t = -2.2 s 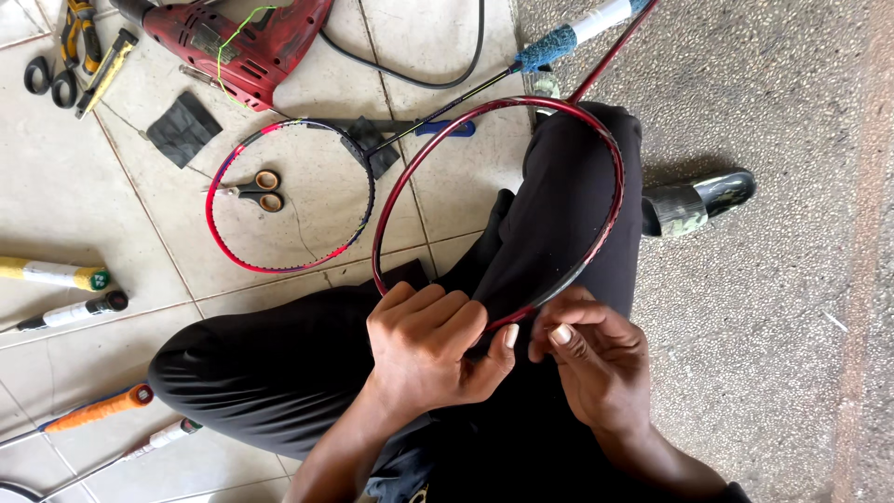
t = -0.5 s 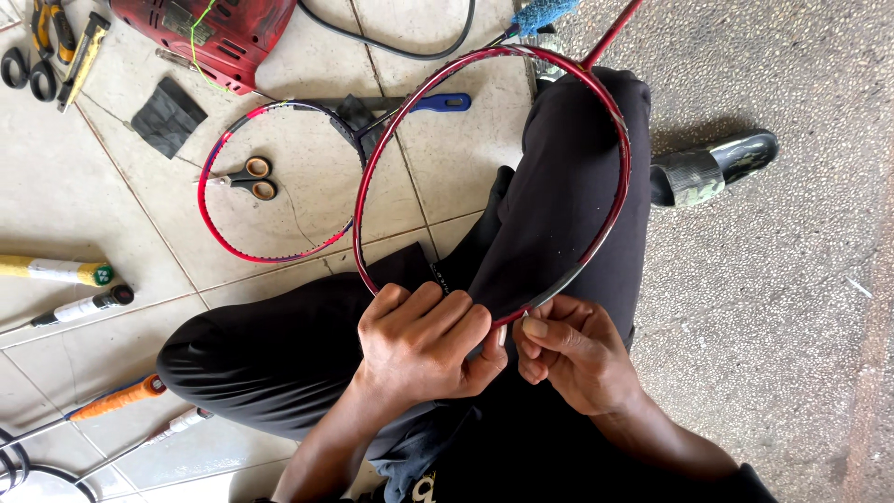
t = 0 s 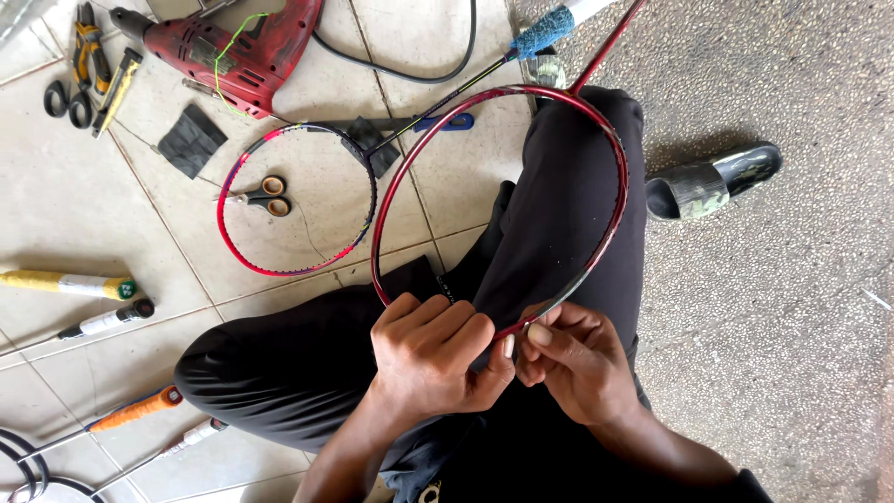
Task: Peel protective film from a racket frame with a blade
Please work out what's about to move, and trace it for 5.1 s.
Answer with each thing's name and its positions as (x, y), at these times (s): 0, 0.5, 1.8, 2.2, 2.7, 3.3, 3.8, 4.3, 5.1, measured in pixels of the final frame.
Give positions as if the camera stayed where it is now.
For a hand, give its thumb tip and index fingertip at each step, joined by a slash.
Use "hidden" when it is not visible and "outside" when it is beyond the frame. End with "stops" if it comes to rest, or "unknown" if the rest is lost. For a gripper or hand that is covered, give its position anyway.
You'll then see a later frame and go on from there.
small metal blade: (527, 324) (537, 320) (530, 330) (526, 331) (530, 327) (534, 330) (546, 329) (541, 339) (540, 336)
left hand: (500, 330)/(466, 351) (504, 332)/(468, 357) (516, 337)/(473, 363) (516, 337)/(473, 363) (515, 337)/(473, 365) (518, 336)/(476, 364) (516, 339)/(480, 364) stops
right hand: (534, 330)/(539, 345) (547, 324)/(549, 336) (539, 333)/(532, 351) (540, 332)/(538, 349) (545, 328)/(544, 343) (547, 331)/(549, 349) (558, 333)/(556, 348) (554, 338)/(557, 357) (551, 339)/(555, 359)

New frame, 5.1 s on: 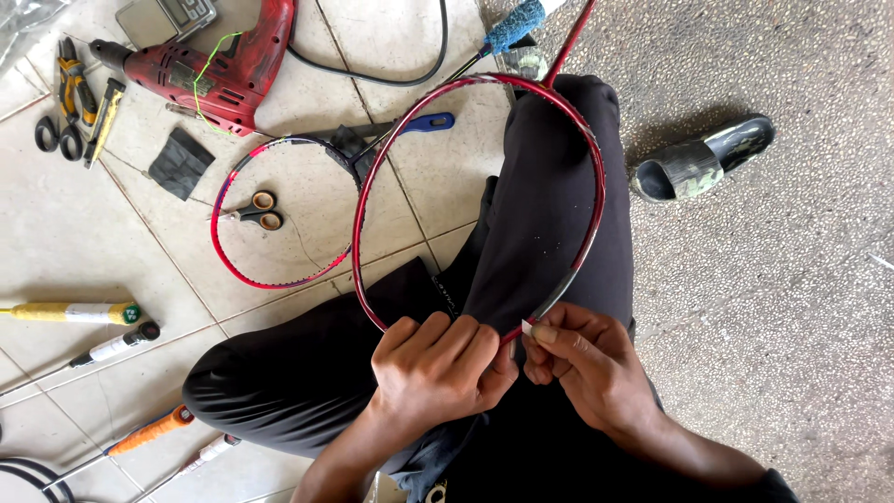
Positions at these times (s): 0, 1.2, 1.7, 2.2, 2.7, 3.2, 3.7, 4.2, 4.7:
dark red badminton racket with red grip: (546, 87) (535, 100) (536, 100) (539, 101) (537, 100) (534, 101) (468, 210) outside hidden
small metal blade: (527, 327) (524, 331) (529, 327) (522, 335) (532, 327) (522, 337) (508, 288) outside hidden
left hand: (502, 335)/(470, 360) (502, 343)/(472, 374) (505, 347)/(472, 373) (503, 346)/(471, 377) (506, 345)/(474, 372) (504, 347)/(469, 377) (403, 424)/(367, 444) outside outside
right hand: (538, 329)/(543, 349) (537, 334)/(535, 348) (543, 329)/(545, 346) (536, 335)/(534, 348) (545, 329)/(550, 345) (536, 336)/(538, 352) (520, 311)/(501, 296) outside unknown

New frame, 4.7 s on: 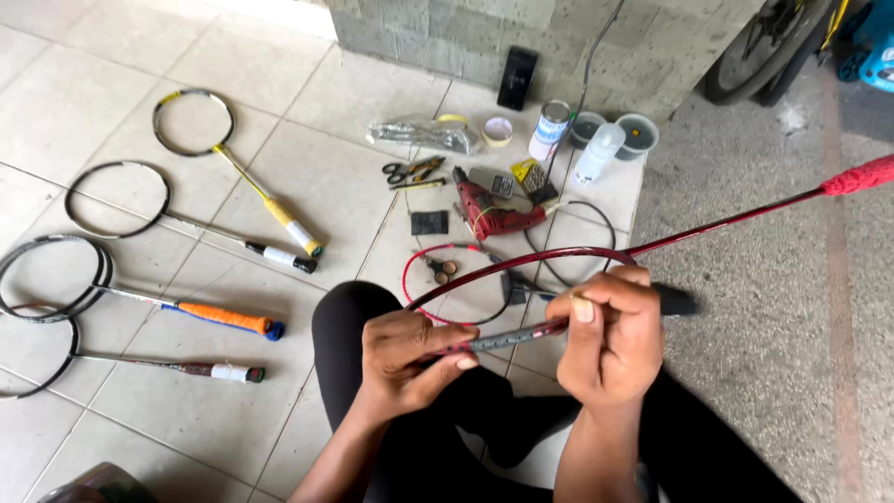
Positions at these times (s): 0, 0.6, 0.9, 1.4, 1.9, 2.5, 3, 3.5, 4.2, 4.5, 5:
dark red badminton racket with red grip: (626, 254) (575, 231) (509, 237) (465, 216) (459, 205) (468, 199) (482, 215) (504, 226) (498, 243) (494, 241) (489, 242)
small metal blade: hidden hidden hidden (505, 233) (485, 256) (479, 260) (473, 284) (456, 292) (443, 304) stops
left hand: (473, 359)/(472, 333) (483, 315)/(500, 298) (456, 269)/(445, 267) (434, 262)/(425, 262) (434, 266)/(427, 257) (433, 263)/(433, 258) (419, 275)/(419, 286) (414, 296)/(418, 279) (420, 297)/(420, 286) stops
right hand: (585, 302)/(584, 298) (551, 261)/(546, 259) (503, 226)/(497, 230) (505, 242)/(513, 238) (491, 256)/(492, 254) (482, 262)/(482, 258) (477, 285)/(480, 284) (457, 293)/(457, 295) (448, 303)/(447, 311) stops

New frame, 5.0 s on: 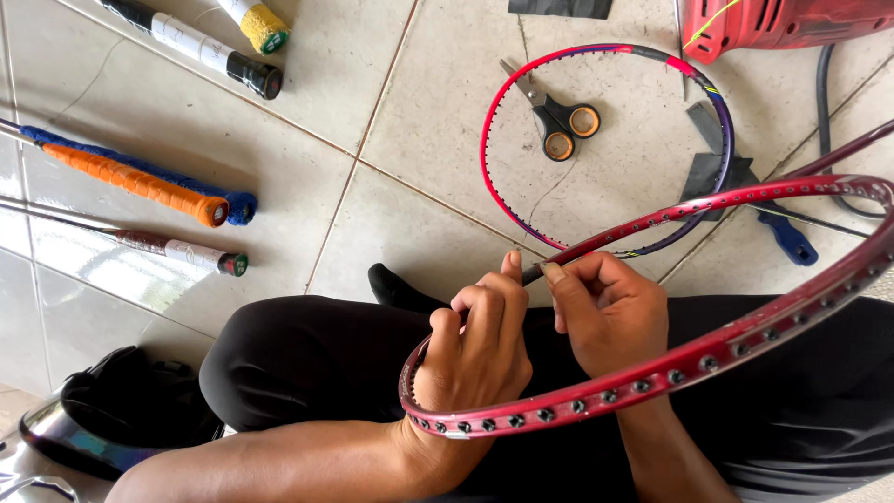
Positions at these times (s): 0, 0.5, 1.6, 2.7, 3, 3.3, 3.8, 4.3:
dark red badminton racket with red grip: (771, 187) (773, 182) (809, 153) (816, 134) (819, 133) (831, 133) stops
small metal blade: (542, 265) (545, 267) hidden (562, 285) stops
left hand: (506, 280)/(502, 253) (501, 291)/(509, 247) (500, 311)/(517, 255) (512, 309)/(530, 256) (513, 310)/(532, 256) (515, 311)/(534, 258) (508, 324)/(522, 309) (507, 325)/(518, 301)
right hand: (551, 264)/(557, 299) (557, 267)/(560, 300) (563, 281)/(571, 318) (571, 290)/(568, 307) (568, 289)/(566, 311) stops

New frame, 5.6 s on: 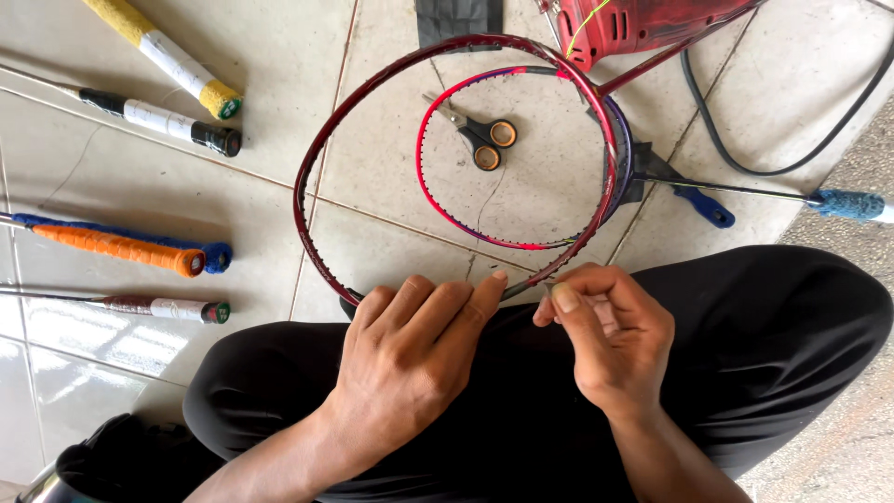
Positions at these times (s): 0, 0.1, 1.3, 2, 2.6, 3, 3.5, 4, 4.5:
dark red badminton racket with red grip: (598, 94) (602, 93) (605, 92) (602, 96) (591, 122) (590, 136) (588, 135) stops
left hand: (470, 303)/(502, 273) (473, 305)/(506, 275) (473, 315)/(507, 275) (468, 315)/(508, 279) (490, 316)/(516, 286) (494, 325)/(515, 287) stops

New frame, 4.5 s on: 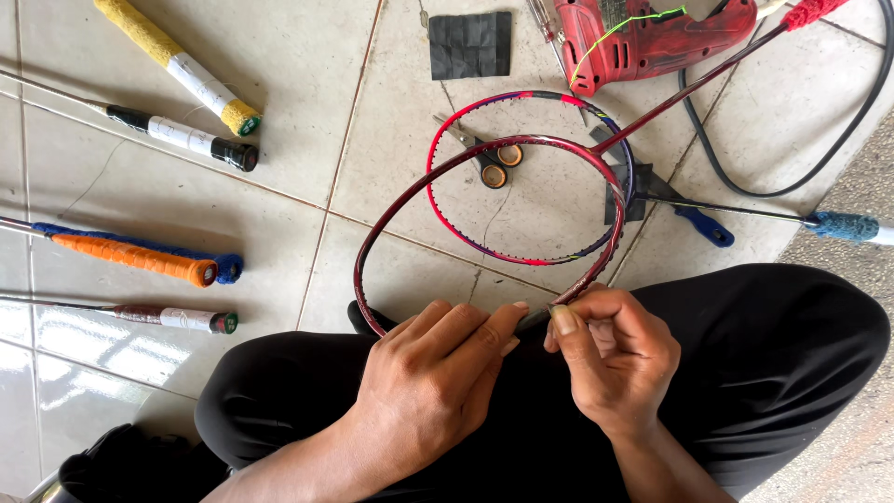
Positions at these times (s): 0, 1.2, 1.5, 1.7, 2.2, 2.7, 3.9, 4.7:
dark red badminton racket with red grip: (592, 152) (595, 166) (595, 163) (591, 164) (586, 175) (582, 184) (578, 173) (576, 172)
small metal blade: (552, 307) (565, 322) (551, 321) (549, 319) (547, 340) (525, 345) (546, 316) (547, 318)
left hand: (504, 337)/(525, 305) (511, 344)/(523, 298) (523, 344)/(522, 305) (529, 345)/(521, 308) (532, 365)/(522, 300) (503, 351)/(511, 346) (509, 342)/(514, 314) (512, 346)/(514, 317)
right hand: (557, 311)/(564, 327) (572, 327)/(583, 334) (560, 326)/(570, 336) (558, 321)/(567, 335) (559, 344)/(555, 345) (534, 352)/(533, 357) (556, 320)/(567, 333) (555, 322)/(565, 337)

